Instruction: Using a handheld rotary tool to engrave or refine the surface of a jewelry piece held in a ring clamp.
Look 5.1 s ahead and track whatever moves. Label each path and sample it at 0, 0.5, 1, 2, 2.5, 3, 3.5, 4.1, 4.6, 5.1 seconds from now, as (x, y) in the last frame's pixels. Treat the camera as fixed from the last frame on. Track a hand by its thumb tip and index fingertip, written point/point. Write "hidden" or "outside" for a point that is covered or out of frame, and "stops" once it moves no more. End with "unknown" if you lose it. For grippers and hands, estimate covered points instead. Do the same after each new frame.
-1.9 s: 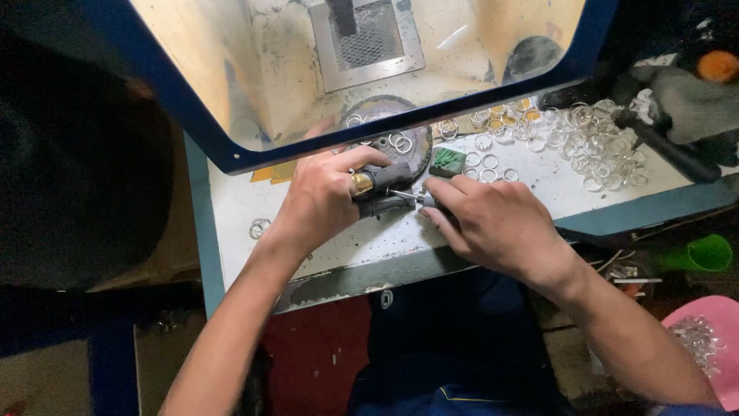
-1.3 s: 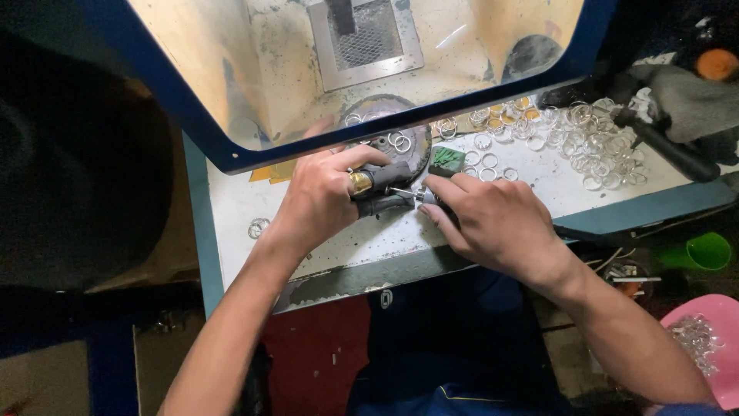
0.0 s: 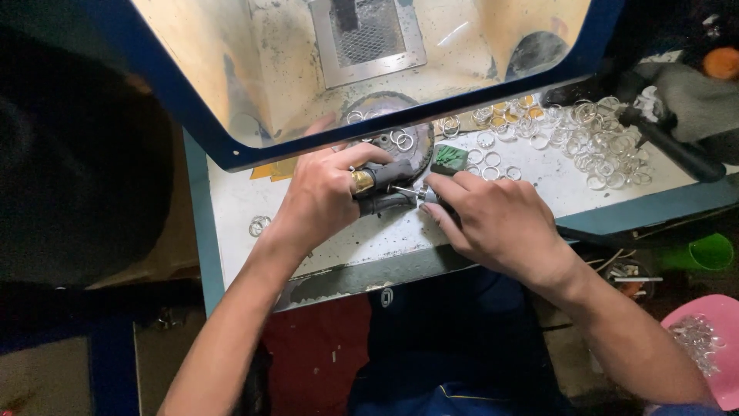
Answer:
handheld rotary tool: (436, 199) (437, 199) (480, 194) (481, 194) (479, 194) (481, 195) (498, 214) (504, 235) (505, 239) (493, 258)
silver ring: (390, 188) (391, 189) (367, 201) (315, 225) (302, 223) (290, 221) stops
left hand: (358, 183)/(377, 186) (360, 177)/(381, 183) (379, 179)/(385, 181) (280, 256)/(269, 237) (353, 276)/(329, 235) (311, 270)/(283, 274) (425, 277)/(404, 271) (430, 285)/(428, 262) (451, 291)/(415, 233) (442, 275)/(428, 257)
right hand: (433, 208)/(428, 179) (434, 208)/(427, 180) (467, 202)/(474, 170) (471, 206)/(472, 169) (470, 207)/(472, 170) (470, 208)/(475, 170) (469, 235)/(478, 203) (467, 264)/(468, 241) (466, 272)/(470, 247) (463, 295)/(466, 252)

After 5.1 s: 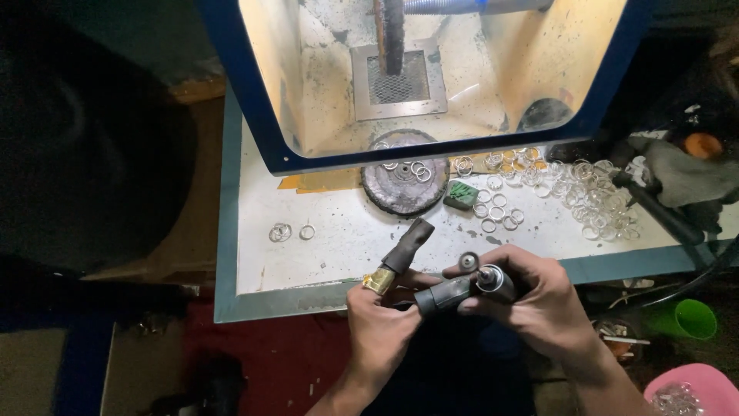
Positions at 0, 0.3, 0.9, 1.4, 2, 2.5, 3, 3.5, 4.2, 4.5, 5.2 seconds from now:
handheld rotary tool: (494, 282) (496, 278) (501, 269) (487, 241) (421, 171) (430, 170) (418, 183) (434, 177) (451, 205) (507, 221) (494, 215)
left hand: (446, 293)/(434, 276) (450, 296)/(437, 282) (436, 297)/(425, 277) (403, 275)/(399, 240) (378, 305)/(380, 246) (366, 298)/(369, 250) (350, 267)/(349, 244) (366, 217)/(383, 203) (370, 211)/(380, 214) (373, 213)/(376, 227) (375, 204)/(382, 211)
right hand: (464, 313)/(469, 274) (463, 303)/(475, 266) (467, 286)/(478, 258) (463, 255)/(479, 203) (413, 181)/(439, 180) (419, 179)/(436, 174) (400, 209)/(406, 197) (413, 200)/(423, 163) (424, 220)/(447, 179) (494, 228)/(508, 219) (482, 226)/(496, 198)

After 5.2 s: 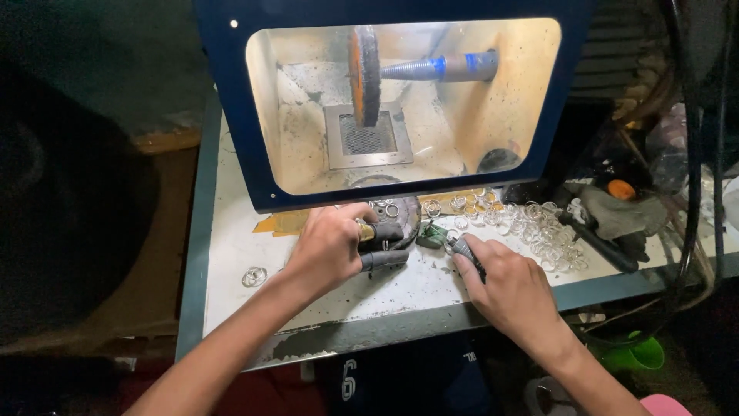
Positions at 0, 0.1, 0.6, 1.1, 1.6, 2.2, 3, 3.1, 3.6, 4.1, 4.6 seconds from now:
handheld rotary tool: (465, 253) (466, 254) (465, 254) (464, 256) (452, 253) (430, 262) (423, 257) stops
left hand: (353, 246)/(361, 253) (352, 244)/(362, 250) (350, 241)/(369, 238) (350, 243)/(371, 237) (351, 246)/(360, 248) stops
right hand: (456, 263)/(465, 238) (456, 263)/(465, 240) (456, 264)/(466, 237) (454, 267)/(465, 241) (442, 257)/(446, 244) (423, 272)/(424, 250) (421, 265)/(415, 245) stops

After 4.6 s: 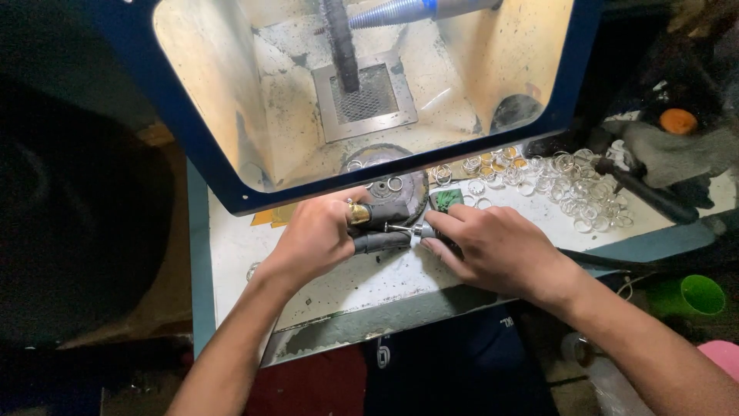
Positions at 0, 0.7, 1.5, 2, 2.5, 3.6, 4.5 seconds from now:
handheld rotary tool: (432, 232) (433, 234) (430, 234) (440, 239) (491, 230) (430, 234) (483, 228)
right hand: (432, 242)/(428, 219) (433, 245)/(427, 221) (431, 246)/(424, 216) (442, 251)/(438, 222) (472, 233)/(468, 218) (429, 246)/(424, 223) (474, 242)/(459, 215)

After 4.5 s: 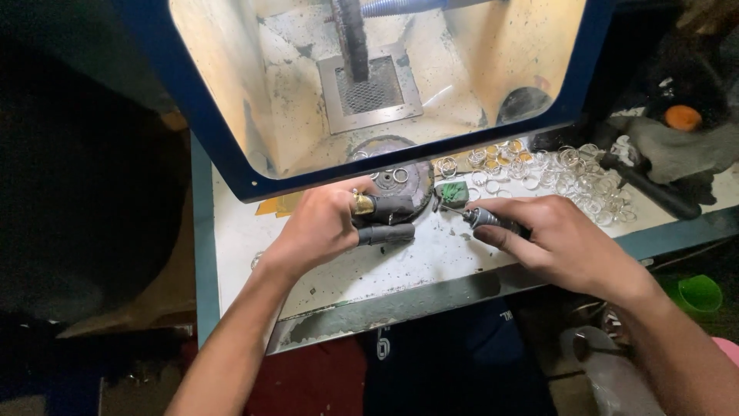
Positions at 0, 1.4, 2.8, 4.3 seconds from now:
handheld rotary tool: (490, 221) (516, 214) (434, 230) (439, 228)
left hand: (361, 227)/(363, 237) (370, 227)/(373, 230) (362, 228)/(374, 226) (360, 228)/(370, 224)
right hand: (481, 234)/(465, 208) (492, 232)/(493, 190) (432, 241)/(445, 232) (436, 240)/(436, 218)

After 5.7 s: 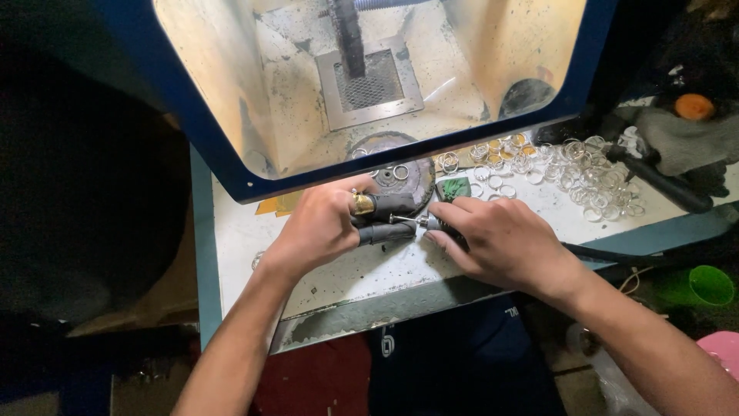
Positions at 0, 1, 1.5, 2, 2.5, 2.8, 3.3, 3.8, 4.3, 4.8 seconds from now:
left hand: (354, 225)/(368, 219) (352, 225)/(365, 222) (350, 224)/(364, 223) (349, 225)/(365, 222) (351, 225)/(370, 220) (355, 225)/(371, 220) (369, 230)/(372, 227) (361, 227)/(369, 227) stops

